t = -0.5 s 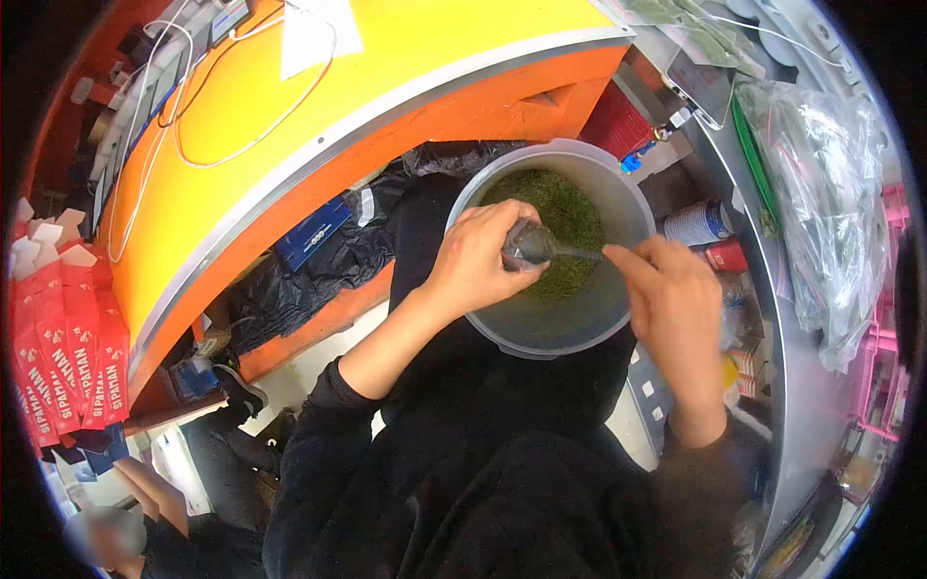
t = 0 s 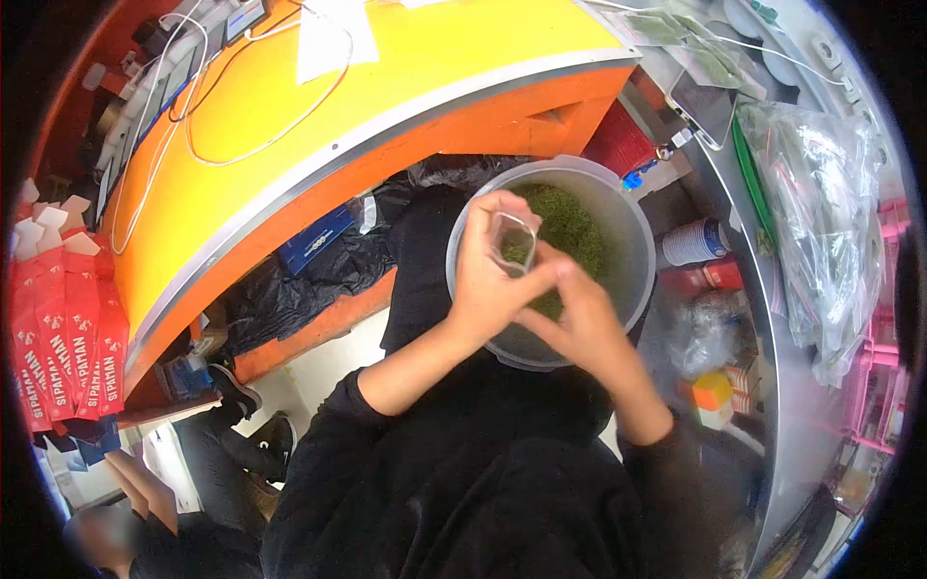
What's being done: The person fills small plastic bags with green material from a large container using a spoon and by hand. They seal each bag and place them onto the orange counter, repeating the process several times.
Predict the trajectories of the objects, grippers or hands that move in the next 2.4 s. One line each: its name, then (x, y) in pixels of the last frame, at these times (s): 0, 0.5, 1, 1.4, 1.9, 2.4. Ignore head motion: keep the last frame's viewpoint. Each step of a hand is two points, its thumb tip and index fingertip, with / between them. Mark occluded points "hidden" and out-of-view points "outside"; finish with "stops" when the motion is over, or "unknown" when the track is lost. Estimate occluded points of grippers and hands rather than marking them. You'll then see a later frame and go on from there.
small clear plastic bag: (514, 245) (542, 261) (537, 277) (692, 91) hidden hidden
large translucent container of green material: (553, 265) (553, 265) (553, 265) (553, 265) (556, 279) (573, 274)
left hand: (564, 264)/(523, 204) (532, 255)/(533, 250) (535, 270)/(528, 270) (467, 243)/(438, 197) (475, 274)/(475, 251) (487, 259)/(486, 246)
right hand: (517, 305)/(535, 247) (573, 259)/(573, 256) (553, 272)/(554, 267) (730, 116)/(733, 103) (619, 304)/(646, 284) (655, 321)/(661, 314)

